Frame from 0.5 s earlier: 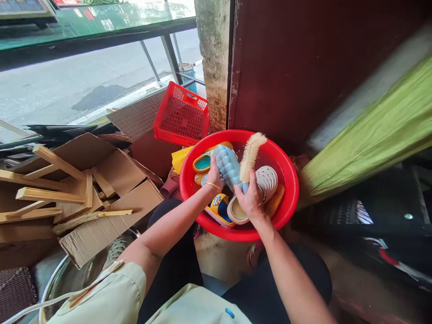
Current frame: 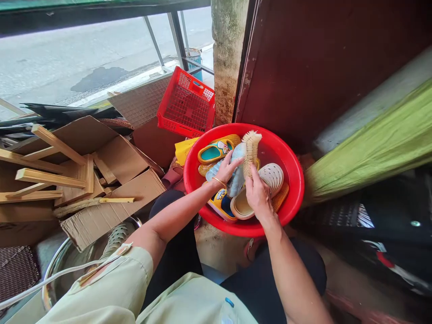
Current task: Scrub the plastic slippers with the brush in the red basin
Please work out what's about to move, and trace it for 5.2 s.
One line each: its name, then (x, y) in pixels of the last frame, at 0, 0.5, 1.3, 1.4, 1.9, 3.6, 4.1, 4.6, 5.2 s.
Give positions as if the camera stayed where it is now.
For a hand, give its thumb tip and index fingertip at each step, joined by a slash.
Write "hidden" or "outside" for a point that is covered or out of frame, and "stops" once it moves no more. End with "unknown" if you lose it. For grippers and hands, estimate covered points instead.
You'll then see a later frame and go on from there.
scrub brush with blue handle: (251, 160) (254, 187) (242, 194) (240, 192) (260, 174) (253, 173) (240, 189) (241, 189) (244, 195)
light blue cartoon slipper: (237, 169) (226, 151) (231, 157) (232, 155) (233, 137) hidden (222, 145) (230, 164) (229, 168)
left hand: (240, 157)/(237, 151) (216, 133)/(225, 137) (234, 147)/(235, 146) (238, 150)/(236, 138) (237, 143)/(228, 126) unknown
right hand: (246, 180)/(246, 165) (255, 201)/(250, 184) (238, 189)/(233, 180) (239, 197)/(233, 188) (255, 182)/(262, 169) (251, 189)/(250, 175) (247, 207)/(240, 192) (247, 202)/(242, 188) (245, 200)/(242, 193)

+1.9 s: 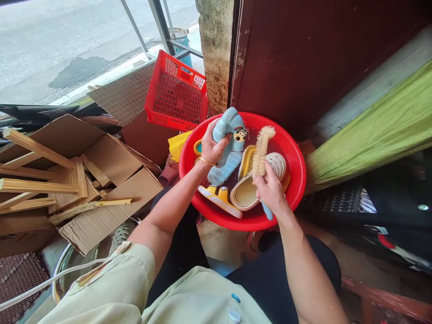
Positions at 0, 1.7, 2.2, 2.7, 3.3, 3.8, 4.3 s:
scrub brush with blue handle: (261, 167) (252, 166) (239, 184) (240, 182) (244, 189) (239, 167) (238, 152)
light blue cartoon slipper: (229, 129) hidden (217, 138) (228, 157) (227, 162) (231, 159) (235, 158)
right hand: (255, 176)/(262, 161) (251, 183)/(249, 168) (248, 202)/(240, 186) (248, 196)/(241, 182) (245, 194)/(242, 186) (240, 175)/(238, 165) (241, 169)/(240, 158)

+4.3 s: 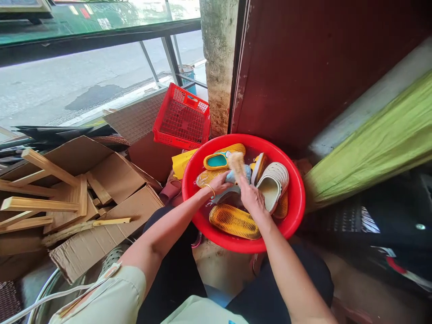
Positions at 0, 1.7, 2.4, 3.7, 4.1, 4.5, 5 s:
scrub brush with blue handle: (239, 171) (243, 205) (256, 199) (247, 186) (258, 178) (252, 179) (241, 204)
light blue cartoon slipper: (236, 176) hidden (242, 158) (240, 172) (236, 179) (235, 178) (235, 169)
right hand: (243, 188)/(241, 176) (244, 209)/(239, 201) (251, 186)/(253, 175) (250, 197)/(248, 184) (255, 187)/(256, 177) (254, 189)/(253, 178) (239, 205)/(235, 195)

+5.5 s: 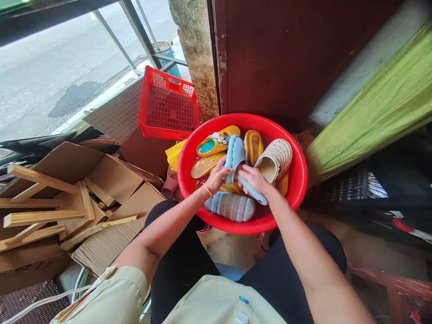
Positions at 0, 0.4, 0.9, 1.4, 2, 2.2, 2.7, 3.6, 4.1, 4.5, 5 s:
scrub brush with blue handle: (247, 185) (237, 191) (248, 184) (257, 182) (265, 185) (273, 162) (251, 172) (247, 169) (251, 155) (234, 183) (234, 186)
light blue cartoon slipper: (234, 158) (222, 153) (233, 153) (226, 137) (255, 151) (244, 157) (229, 192) stops
yellow cartoon slipper with teal insole: (206, 166) (206, 166) (206, 166) (206, 166) (206, 166) (206, 166) (215, 158) (221, 143) (226, 156) (223, 144) (226, 145)
left hand: (233, 171)/(232, 154) (224, 154)/(225, 149) (237, 162)/(231, 149) (231, 156)/(218, 137) (240, 161)/(236, 144) (235, 173)/(238, 155) (223, 165)/(222, 161) (214, 158)/(216, 144) (224, 166)/(225, 154) (217, 144)/(228, 149) (222, 150)/(224, 150)
right hand: (236, 172)/(234, 175) (233, 192)/(228, 184) (236, 172)/(232, 173) (254, 182)/(252, 173) (253, 167)/(257, 157) (264, 167)/(266, 155) (245, 183)/(247, 165) (245, 182)/(244, 167) (252, 173)/(252, 157) (236, 194)/(231, 177) (232, 194)/(225, 185)

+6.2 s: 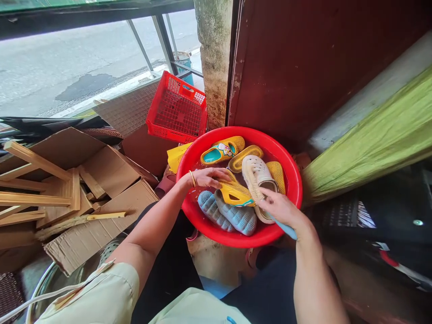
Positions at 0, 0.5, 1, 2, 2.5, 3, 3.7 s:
scrub brush with blue handle: (261, 197) (248, 202) (268, 178) (249, 189) (239, 179) (269, 172) (241, 192)
yellow cartoon slipper with teal insole: (217, 154) (220, 152) (225, 158) (226, 166) (229, 178) (233, 190) (230, 217)
plain yellow slipper: (235, 144) (235, 144) (235, 144) (235, 144) (235, 144) (235, 144) (224, 148)
left hand: (222, 187)/(228, 177) (227, 154)/(225, 154) (233, 164)/(229, 164) (224, 167)/(223, 170) unknown
right hand: (258, 199)/(255, 187) (252, 213)/(243, 199) (265, 192)/(264, 177) (255, 207)/(250, 190) (249, 196)/(245, 180) (264, 189)/(265, 172) (249, 208)/(241, 193)

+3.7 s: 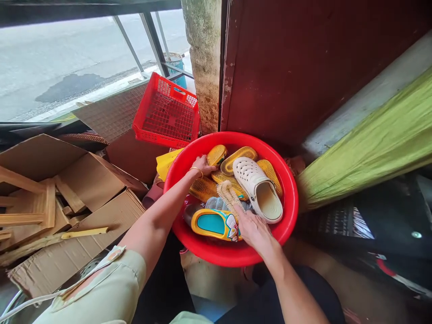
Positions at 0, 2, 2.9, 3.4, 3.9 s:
scrub brush with blue handle: (234, 203) (232, 198) (255, 198) (244, 212) (256, 205)
plain yellow slipper: (215, 157) (205, 202) (223, 224) (219, 231) (221, 230)
left hand: (217, 170)/(208, 159) (208, 178)/(213, 177) (220, 209)/(223, 186) (224, 201)/(222, 195) (237, 202)/(221, 206)
right hand: (243, 221)/(234, 204) (237, 223)/(232, 203) (251, 216)/(250, 197) (246, 229)/(243, 208) (255, 218)/(254, 198)

